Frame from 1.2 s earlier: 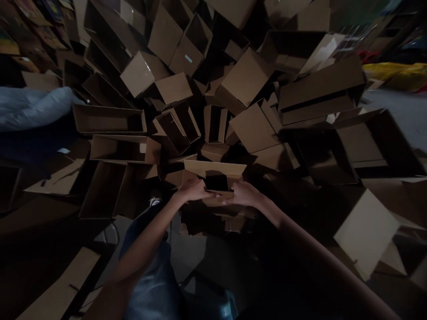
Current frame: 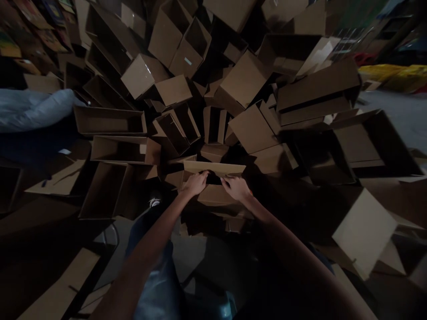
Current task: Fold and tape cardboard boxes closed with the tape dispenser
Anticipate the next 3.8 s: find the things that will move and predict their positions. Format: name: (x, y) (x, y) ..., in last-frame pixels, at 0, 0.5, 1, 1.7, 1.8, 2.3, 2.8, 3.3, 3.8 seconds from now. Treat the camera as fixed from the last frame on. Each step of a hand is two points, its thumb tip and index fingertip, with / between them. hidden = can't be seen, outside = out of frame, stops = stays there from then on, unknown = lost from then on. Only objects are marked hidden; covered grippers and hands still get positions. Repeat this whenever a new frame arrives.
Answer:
left hand: (207, 176)/(209, 174) (206, 181)/(212, 166) (213, 178)/(209, 160) (210, 176)/(209, 164) (210, 176)/(209, 164) (210, 178)/(209, 167) (215, 203)/(211, 164) (213, 203)/(212, 167) (212, 202)/(211, 177)
right hand: (222, 179)/(223, 182) (224, 178)/(223, 163) (222, 179)/(226, 160) (223, 178)/(225, 165) (223, 178)/(225, 166) (224, 179)/(226, 168) (224, 178)/(226, 166) (225, 178)/(226, 168) (224, 178)/(226, 175)

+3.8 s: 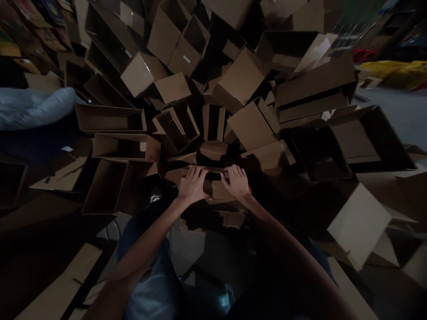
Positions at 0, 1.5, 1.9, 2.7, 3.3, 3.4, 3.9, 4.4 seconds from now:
right hand: (222, 173)/(224, 171) (227, 174)/(223, 172) (222, 174)/(219, 167) (219, 177)/(215, 167) (217, 179)/(216, 177) (217, 180)/(216, 178) (218, 180)/(217, 182) (219, 179)/(217, 181)

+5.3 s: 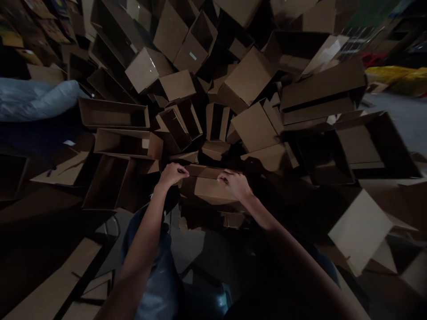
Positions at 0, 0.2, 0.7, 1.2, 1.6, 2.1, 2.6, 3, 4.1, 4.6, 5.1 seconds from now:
blue and orange tape dispenser: (250, 191) (250, 191) (250, 191) (250, 191) (250, 191) (250, 191) (250, 191) (250, 191) hidden (253, 170) (225, 168)
left hand: (188, 175)/(188, 175) (187, 176)/(189, 175) (187, 176)/(189, 175) (187, 178)/(188, 176) (188, 179)/(184, 174) (187, 180)/(184, 176) (188, 179)/(182, 176) (195, 179)/(188, 176) (215, 182)/(208, 186) stops
right hand: (221, 179)/(220, 182) (221, 179)/(219, 181) (221, 178)/(219, 182) (222, 177)/(218, 181) (219, 181)/(219, 173) (217, 182)/(217, 161) (227, 184)/(230, 158) (223, 182)/(228, 159) unknown

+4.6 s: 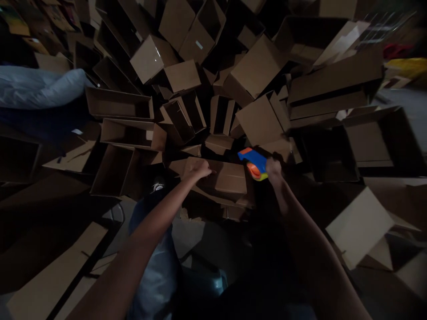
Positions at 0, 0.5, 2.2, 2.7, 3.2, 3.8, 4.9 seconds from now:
blue and orange tape dispenser: (255, 164) (226, 160) (221, 165) (220, 164) (220, 163) (213, 165) (214, 165)
right hand: (270, 150)/(262, 156) (234, 147)/(236, 154) (223, 157)/(229, 164) (223, 157)/(236, 164) (218, 156)/(233, 163) (209, 156)/(224, 163) (211, 156)/(228, 162)

